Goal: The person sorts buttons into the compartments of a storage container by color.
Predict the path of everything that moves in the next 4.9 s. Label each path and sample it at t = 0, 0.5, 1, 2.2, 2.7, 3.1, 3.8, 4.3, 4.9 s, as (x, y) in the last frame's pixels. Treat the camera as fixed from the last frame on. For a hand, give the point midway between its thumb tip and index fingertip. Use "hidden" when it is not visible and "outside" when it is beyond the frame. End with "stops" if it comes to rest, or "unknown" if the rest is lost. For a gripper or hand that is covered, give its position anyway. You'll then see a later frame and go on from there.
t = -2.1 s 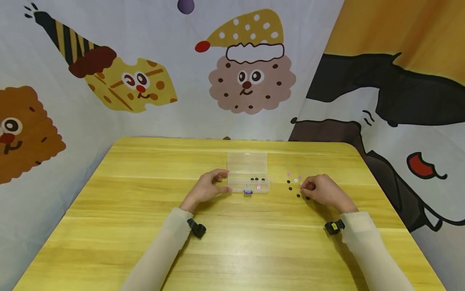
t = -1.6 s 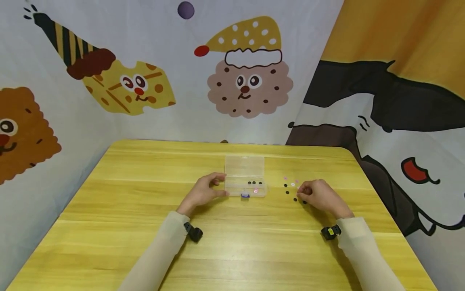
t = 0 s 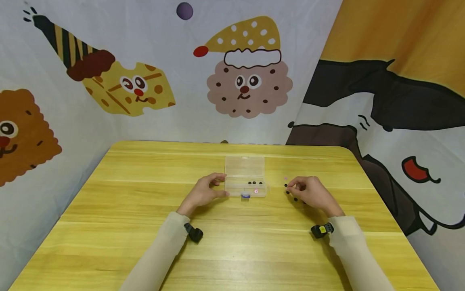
pink button: (287, 188) (280, 187) (272, 186) (254, 181) (254, 182) (254, 183) (256, 190) stops
right hand: (289, 190) (283, 188) (274, 187) (256, 183) (256, 184) (256, 184) (265, 178) (281, 173) (294, 172)

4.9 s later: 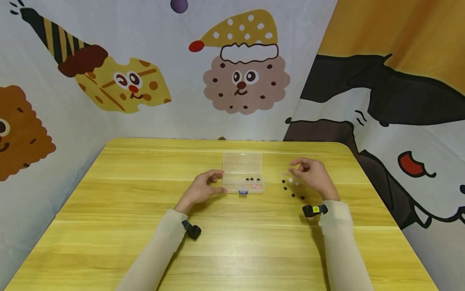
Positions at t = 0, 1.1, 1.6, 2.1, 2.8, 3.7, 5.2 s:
pink button: (294, 177) (294, 178) (294, 178) (294, 177) (293, 178) (293, 178) (264, 169)
right hand: (291, 168) (297, 177) (296, 178) (296, 179) (296, 179) (296, 180) (293, 173)

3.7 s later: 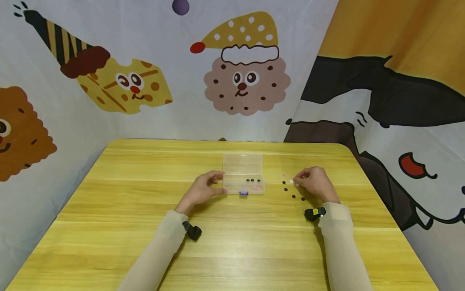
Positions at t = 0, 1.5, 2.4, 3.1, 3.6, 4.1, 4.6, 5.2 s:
pink button: (294, 179) (265, 170) stops
right hand: (296, 181) (293, 174) (280, 173) (270, 171) (266, 170) stops

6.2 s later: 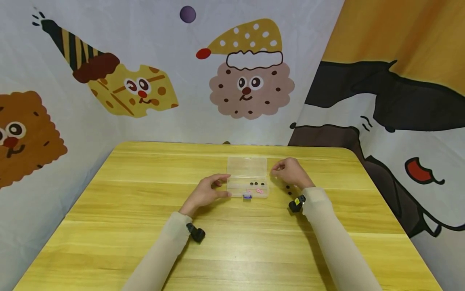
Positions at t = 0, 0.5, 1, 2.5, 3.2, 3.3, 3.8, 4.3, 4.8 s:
pink button: (272, 171) (274, 172) (274, 172) (257, 185) (261, 190) stops
right hand: (273, 173) (276, 173) (275, 174) (259, 187) (265, 184) (268, 183) (287, 179) (297, 184) (303, 194)

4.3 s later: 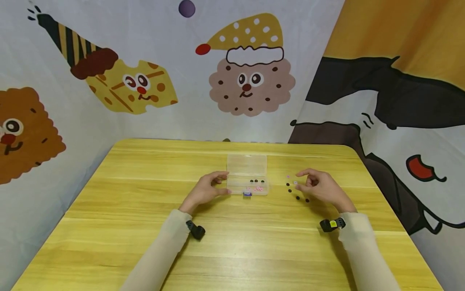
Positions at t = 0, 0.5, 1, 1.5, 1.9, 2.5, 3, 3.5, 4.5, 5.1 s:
black button: (307, 200) (307, 200) (307, 200) (307, 199) (306, 199) (301, 198) (301, 198) (301, 197) (296, 192) (289, 187)
right hand: (298, 182) (304, 191) (308, 201) (310, 202) (310, 201) (308, 201) (305, 200) (304, 199) (299, 194) (292, 188)

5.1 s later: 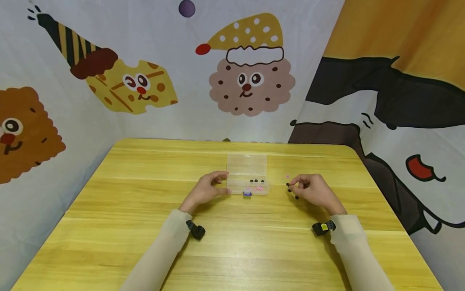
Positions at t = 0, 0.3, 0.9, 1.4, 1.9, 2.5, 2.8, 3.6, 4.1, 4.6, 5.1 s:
black button: (289, 187) (285, 183) (276, 179) (269, 175) (263, 173) (261, 176) (259, 181) stops
right hand: (292, 188) (288, 185) (280, 181) (273, 178) (267, 175) (264, 176) (264, 176) (278, 170) (288, 168) (296, 172) (302, 177)

